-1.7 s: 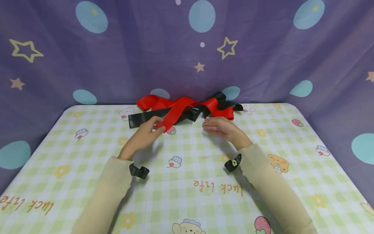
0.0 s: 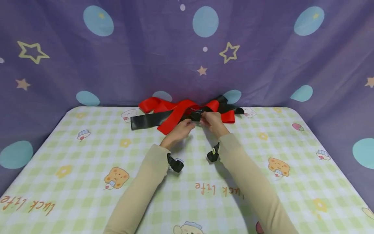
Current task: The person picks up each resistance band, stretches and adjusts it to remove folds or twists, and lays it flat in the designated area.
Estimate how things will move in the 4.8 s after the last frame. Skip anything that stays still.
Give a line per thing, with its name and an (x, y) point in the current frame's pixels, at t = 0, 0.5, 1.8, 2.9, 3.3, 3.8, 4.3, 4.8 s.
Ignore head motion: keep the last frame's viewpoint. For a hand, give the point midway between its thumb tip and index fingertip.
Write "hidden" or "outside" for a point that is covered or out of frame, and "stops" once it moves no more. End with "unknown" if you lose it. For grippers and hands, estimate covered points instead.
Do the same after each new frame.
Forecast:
black resistance band: (205, 111) (207, 116) (206, 123) (208, 122) (205, 130) (205, 129) (212, 129) (208, 135)
left hand: (189, 122) (190, 118) (198, 130) (210, 141) (205, 142) (201, 151) (203, 158) (198, 170)

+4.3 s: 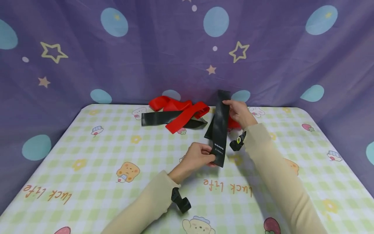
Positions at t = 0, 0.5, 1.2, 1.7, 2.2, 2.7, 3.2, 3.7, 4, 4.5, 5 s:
black resistance band: (221, 127) (217, 133) (193, 144) (172, 149) (153, 154) (140, 161) (137, 164) stops
left hand: (211, 156) (207, 167) (183, 179) (157, 188) (133, 193) (120, 202) (112, 206) (106, 199) (110, 191) (125, 174) (144, 155)
right hand: (220, 101) (218, 101) (198, 109) (175, 110) (156, 116) (147, 122) (149, 126) (164, 118) (173, 115) (191, 113) (198, 119)

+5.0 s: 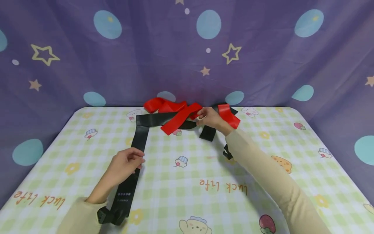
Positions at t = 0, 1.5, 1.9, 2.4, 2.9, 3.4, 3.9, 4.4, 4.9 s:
black resistance band: (164, 118) (162, 120) (178, 114) (175, 116) (169, 117) (170, 117) (171, 117) (176, 122) (178, 127)
left hand: (139, 157) (175, 127) (184, 122) (190, 118) (181, 114) (179, 119) (175, 119) (169, 117) (169, 115)
right hand: (193, 120) (192, 113) (187, 105) (188, 100) (193, 112) (189, 125) (187, 135) (183, 141) (182, 149)

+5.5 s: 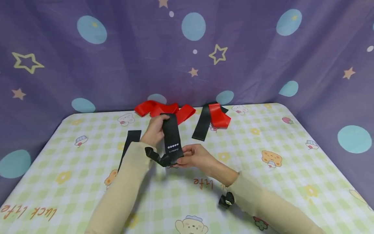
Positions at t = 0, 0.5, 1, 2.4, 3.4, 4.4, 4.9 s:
black resistance band: (171, 134) (173, 137) (173, 141) (153, 160) (158, 163) (146, 163) (145, 164)
left hand: (164, 116) (167, 115) (163, 115) (139, 124) (149, 130) (139, 128) (139, 128)
right hand: (172, 159) (173, 165) (170, 174) (153, 198) (155, 204) (145, 206) (146, 215)

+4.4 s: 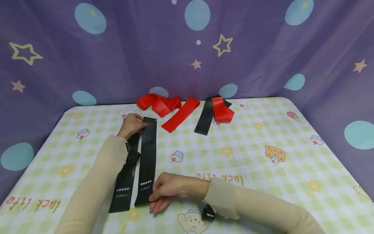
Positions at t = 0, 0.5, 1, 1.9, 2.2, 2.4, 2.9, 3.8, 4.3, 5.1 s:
black resistance band: (148, 159) (146, 161) (148, 162) (150, 175) stops
red resistance band: (181, 114) (181, 114) (181, 114) (181, 114) (181, 114) (181, 114) (185, 116) (192, 115) (192, 117) (190, 112)
left hand: (141, 123) (140, 123) (141, 122) (149, 120) (156, 122) (160, 124) (162, 128) (179, 117) (186, 112) (189, 111)
right hand: (147, 201) (148, 211) (153, 219) (166, 188) (170, 177) (172, 173) (177, 164) (184, 127) (190, 115) (193, 95)

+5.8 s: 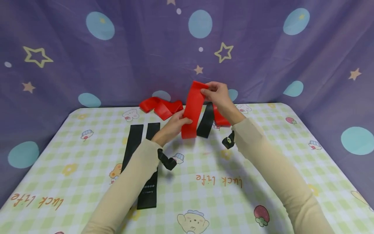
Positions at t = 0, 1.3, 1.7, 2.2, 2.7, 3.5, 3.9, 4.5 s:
red resistance band: (193, 109) (200, 120) (200, 126) (193, 136) (184, 145) (170, 158) (170, 160) (168, 161)
left hand: (189, 116) (188, 140) (188, 154) (182, 166) (172, 175) (161, 188) (158, 191) (157, 192)
right hand: (197, 89) (210, 85) (206, 88) (195, 97) (185, 107) (170, 121) stops

